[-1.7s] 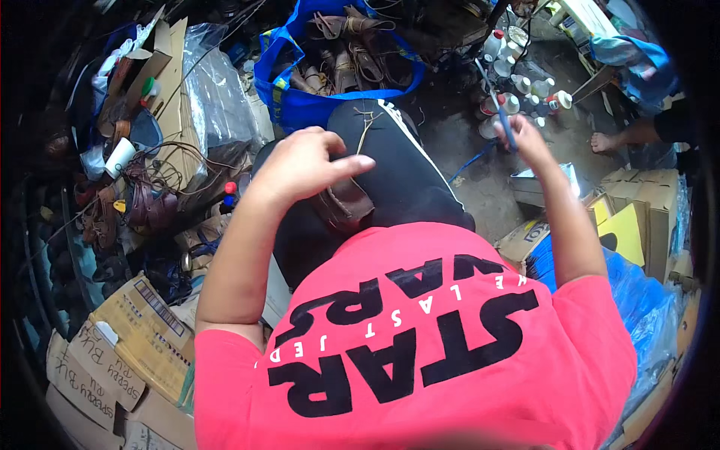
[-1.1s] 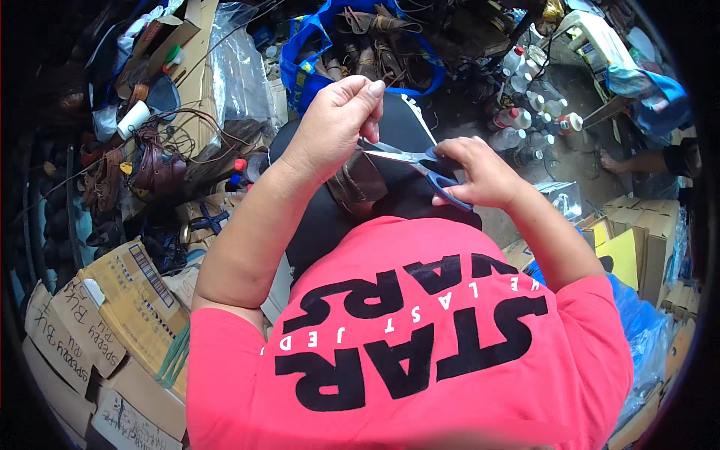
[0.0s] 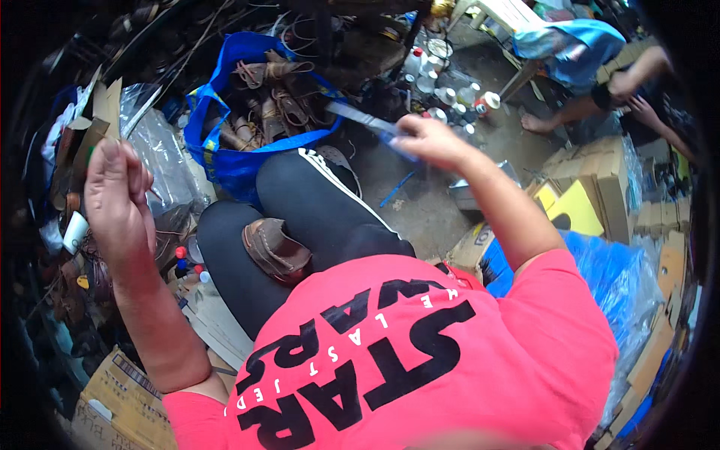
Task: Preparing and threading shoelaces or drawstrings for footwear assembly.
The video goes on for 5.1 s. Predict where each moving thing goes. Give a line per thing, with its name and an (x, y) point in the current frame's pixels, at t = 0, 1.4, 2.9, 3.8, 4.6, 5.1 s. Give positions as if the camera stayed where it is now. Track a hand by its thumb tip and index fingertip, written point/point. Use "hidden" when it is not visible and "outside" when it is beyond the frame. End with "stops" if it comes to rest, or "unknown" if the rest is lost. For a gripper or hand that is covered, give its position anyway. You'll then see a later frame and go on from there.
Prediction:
brown leather shoe upper: (276, 250) (309, 174) hidden hidden hidden hidden
short tan thread: hidden hidden (287, 219) (288, 238) (296, 232) (295, 229)
left hand: (108, 146)/(130, 162) (352, 248)/(344, 245) (284, 234)/(292, 234) (269, 227)/(271, 215) (292, 240)/(289, 236) (290, 238)/(288, 236)
right hand: (393, 146)/(396, 135) (322, 157)/(315, 172) (307, 229)/(299, 225) (305, 229)/(307, 234) (310, 233)/(303, 226) (303, 228)/(299, 225)

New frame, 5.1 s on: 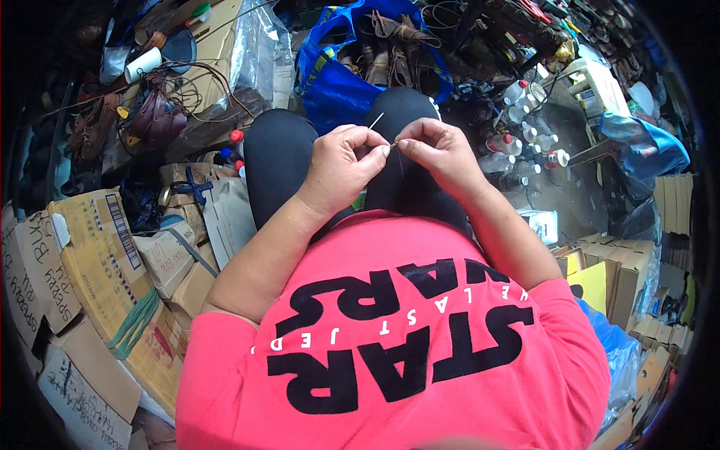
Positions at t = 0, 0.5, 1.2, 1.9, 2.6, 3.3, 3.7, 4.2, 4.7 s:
short tan thread: (394, 145) (391, 142) (388, 141) (383, 129) (378, 116) (345, 125) (359, 134) stops
metal sewing needle: (376, 120) (375, 120) (372, 119) (371, 117) (356, 112) (354, 116) hidden hidden hidden
left hand: (385, 151)/(383, 149) (384, 151)/(381, 150) (381, 149)/(379, 149) (379, 150)/(378, 151) (375, 137)/(373, 145) (305, 107)/(341, 95) (308, 108)/(351, 106) (346, 126)/(343, 112) (348, 133)/(350, 126)
right hand: (402, 148)/(399, 144) (419, 117)/(415, 118) (396, 139)/(393, 124) (389, 142)/(382, 138) (383, 113)/(383, 109) (395, 116)/(391, 106) (374, 151)/(370, 140) (383, 136)/(383, 140) (386, 136)/(385, 142)

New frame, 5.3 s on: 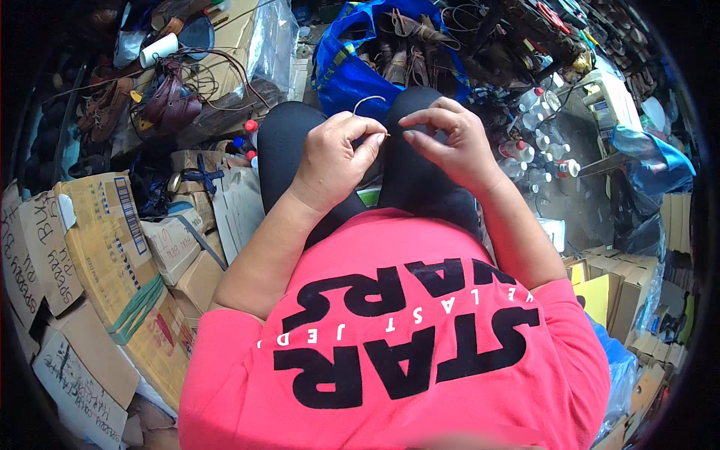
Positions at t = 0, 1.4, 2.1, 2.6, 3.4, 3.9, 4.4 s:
right hand: (411, 137)/(407, 125) (404, 137)/(403, 127) (399, 135)/(399, 131) (398, 125)/(399, 124) (402, 120)/(397, 119) (427, 107)/(418, 104) (395, 139)/(393, 131)

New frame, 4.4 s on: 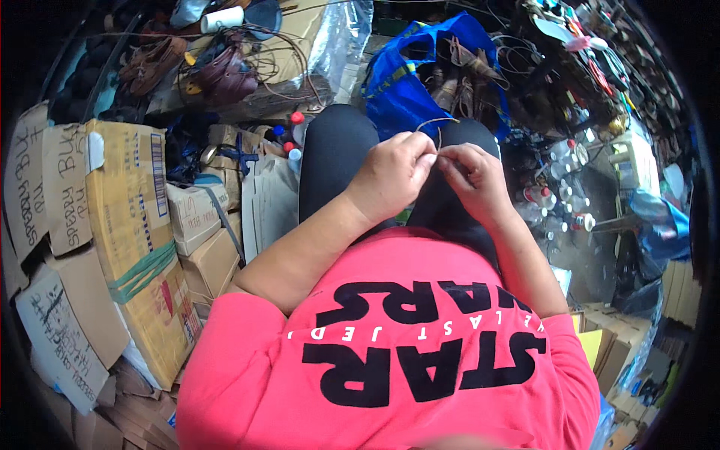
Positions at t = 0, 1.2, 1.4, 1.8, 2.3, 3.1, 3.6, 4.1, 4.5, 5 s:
short tan thread: (431, 121) (397, 127) hidden hidden hidden hidden hidden hidden hidden hidden
long dark brown lace: hidden hidden hidden hidden hidden (239, 35) (232, 31) outside outside (433, 28)
left hand: (430, 156)/(427, 153) (403, 173)/(402, 171) (406, 182)/(401, 177) (409, 179)/(418, 173) (422, 178)/(423, 172) (197, 43)/(197, 42) (220, 26)/(220, 20) unknown
right hand: (443, 164)/(442, 156) (469, 92)/(469, 95) (474, 95)/(472, 100) (468, 95)/(467, 99) (462, 95)/(462, 99) (457, 95)/(454, 97) (460, 93)/(458, 97) (468, 66)/(459, 69) outside (612, 145)/(605, 148)

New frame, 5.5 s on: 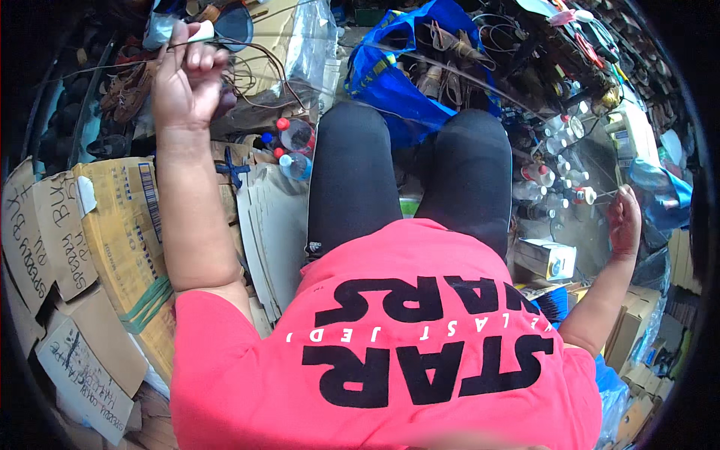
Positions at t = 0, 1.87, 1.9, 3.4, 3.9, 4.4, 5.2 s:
long dark brown lace: (416, 62) (432, 172) (433, 171) (468, 206) (468, 206) (490, 140) (454, 204)
left hand: (177, 33)/(195, 27) (428, 119)/(445, 121) (428, 119)/(445, 120) (409, 176)/(417, 179) (408, 122)/(433, 144) (432, 114)/(452, 131) (414, 145)/(437, 157)
right hand: (622, 189)/(622, 195) (449, 223)/(446, 214) (450, 222)/(447, 214) (493, 164)/(503, 156) (499, 167)/(510, 157) (434, 187)/(439, 170) (495, 140)/(486, 129)

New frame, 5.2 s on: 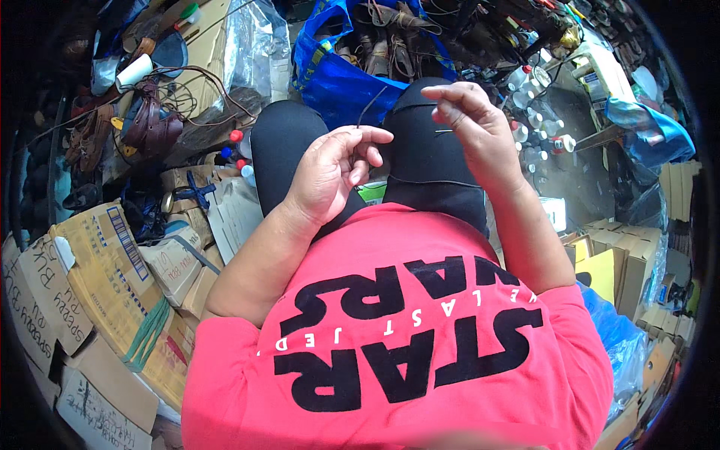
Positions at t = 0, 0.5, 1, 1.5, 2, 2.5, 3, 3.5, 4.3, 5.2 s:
long dark brown lace: (411, 181) (367, 119) (367, 122) (366, 124) (382, 122) (373, 131) (383, 157) (374, 155) (381, 167) (378, 138)
metal sewing needle: hidden (377, 121) (380, 124) (376, 129) (384, 128) (381, 141) hidden hidden hidden hidden
left hand: (354, 129)/(384, 136) (360, 134)/(388, 135) (366, 138)/(390, 137) (373, 140)/(388, 137) (360, 143)/(371, 122) (374, 151)/(374, 144) (385, 163)/(375, 147) (361, 151)/(369, 139) (361, 135)/(365, 124) (373, 138)/(368, 136)
right hand: (441, 104)/(429, 95) (406, 118)/(405, 115) (399, 126)/(398, 123) (394, 139)/(398, 131) (400, 133)/(399, 130) (392, 145)/(392, 137) (384, 134)/(374, 129) (382, 154)/(384, 146) (381, 148)/(380, 152) (380, 149)/(377, 142)

